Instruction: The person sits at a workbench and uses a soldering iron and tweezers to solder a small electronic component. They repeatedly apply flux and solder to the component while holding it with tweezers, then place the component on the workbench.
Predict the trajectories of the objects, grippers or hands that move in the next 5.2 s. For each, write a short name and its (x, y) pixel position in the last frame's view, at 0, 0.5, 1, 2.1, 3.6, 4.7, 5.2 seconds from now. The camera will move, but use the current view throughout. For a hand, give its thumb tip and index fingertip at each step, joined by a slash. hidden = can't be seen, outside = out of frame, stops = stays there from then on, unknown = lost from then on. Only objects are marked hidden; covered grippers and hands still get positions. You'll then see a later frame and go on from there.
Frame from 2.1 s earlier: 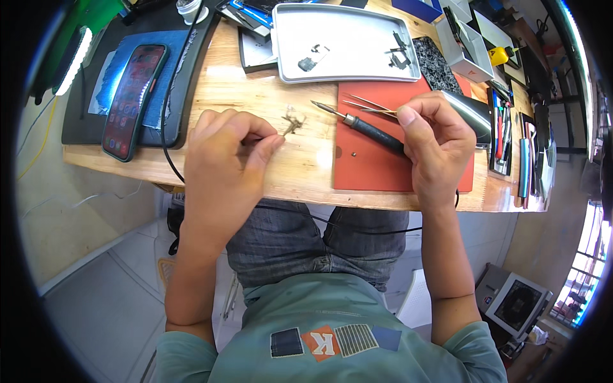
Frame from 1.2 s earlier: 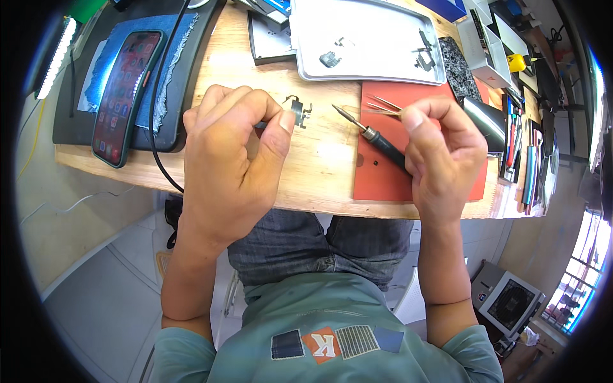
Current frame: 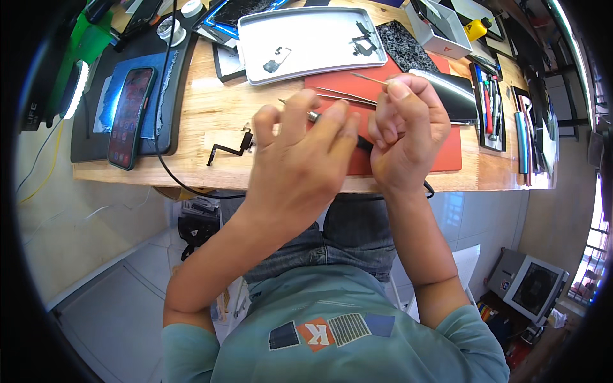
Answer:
black flex cable assembly: (246, 141) (246, 141) (246, 141) (275, 116) (282, 121) stops
thin wooden toothpick: (371, 79) (387, 52) (333, 91) (317, 101) (307, 113) hidden (307, 113)
black-handled soldering iron: (362, 143) (382, 134) (340, 128) stops
left hand: (331, 150)/(338, 128) (356, 140)/(358, 131) (236, 162)/(231, 135) (267, 142)/(262, 131) (275, 145)/(272, 130) stops
right hand: (398, 83)/(389, 87) (415, 57)/(407, 62) (356, 80)/(355, 83) (334, 91)/(341, 92) (325, 106)/(331, 106) unknown

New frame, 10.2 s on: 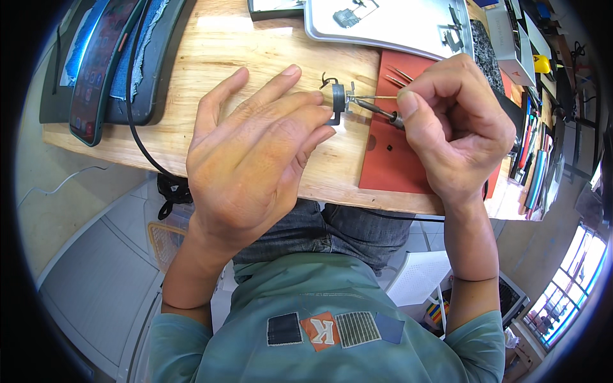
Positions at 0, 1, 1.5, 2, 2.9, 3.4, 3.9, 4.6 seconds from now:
thin wooden toothpick: (375, 97) (394, 74) (466, 41) outside outside hidden hidden hidden
right hand: (405, 95)/(413, 100) (421, 78)/(419, 76) (474, 62)/(461, 64) (507, 37)/(497, 40) outside outside outside outside

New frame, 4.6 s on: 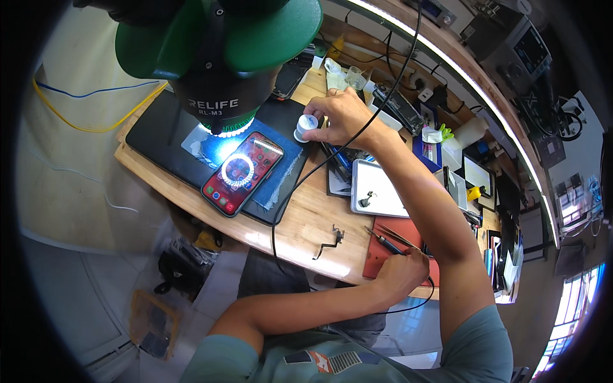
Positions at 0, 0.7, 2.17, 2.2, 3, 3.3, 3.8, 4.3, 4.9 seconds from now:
metal tweezers: (397, 237) (397, 237) (397, 237) (397, 237) (399, 235) (402, 233) (400, 264) stops
small white solder paste jar: (304, 132) (306, 137) (427, 156) (431, 159) hidden hidden hidden hidden hidden
left hand: (408, 269)/(412, 256) (408, 269)/(410, 257) (402, 273)/(405, 264) (403, 272)/(405, 264) (397, 266)/(400, 259) (350, 262)/(360, 250) (319, 249)/(325, 236) (316, 250)/(321, 239) (316, 250)/(320, 239)
right hand: (306, 138)/(308, 116) (308, 133)/(319, 116) (426, 158)/(429, 141) (430, 168)/(434, 153) (403, 234)/(406, 227) (405, 230)/(407, 227) (400, 275)/(405, 266) (399, 278)/(404, 271) (397, 277)/(402, 270)

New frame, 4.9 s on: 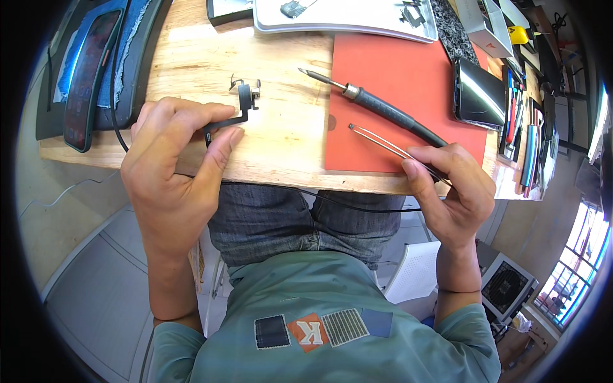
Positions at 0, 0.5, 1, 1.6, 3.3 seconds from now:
black flex cable assembly: (245, 98) (244, 91) (284, 73) (286, 77) hidden
metal tweezers: (397, 151) (395, 88) (385, 98) (384, 106) hidden
tiny dark electronic component: (351, 126) (333, 59) (315, 69) (309, 74) hidden
left hand: (231, 133)/(224, 113) (228, 122)/(225, 106) (257, 106)/(254, 85) (268, 105)/(263, 89) unknown
right hand: (407, 161)/(415, 149) (406, 102)/(413, 89) (391, 104)/(397, 90) (387, 109)/(394, 94) unknown

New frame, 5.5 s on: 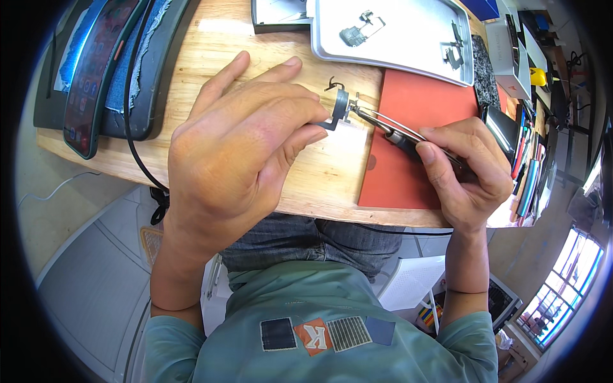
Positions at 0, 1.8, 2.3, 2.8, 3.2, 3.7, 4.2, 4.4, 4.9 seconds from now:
metal tweezers: (410, 133) (413, 131) (414, 130) (414, 131) (413, 131) (412, 131) (412, 131) (412, 132) (424, 117)
right hand: (416, 144)/(426, 131) (419, 143)/(428, 128) (420, 142)/(430, 128) (419, 143)/(428, 129) (418, 144)/(427, 130) (418, 143)/(426, 129) (417, 144)/(425, 128) (418, 144)/(426, 127) (431, 138)/(438, 120)

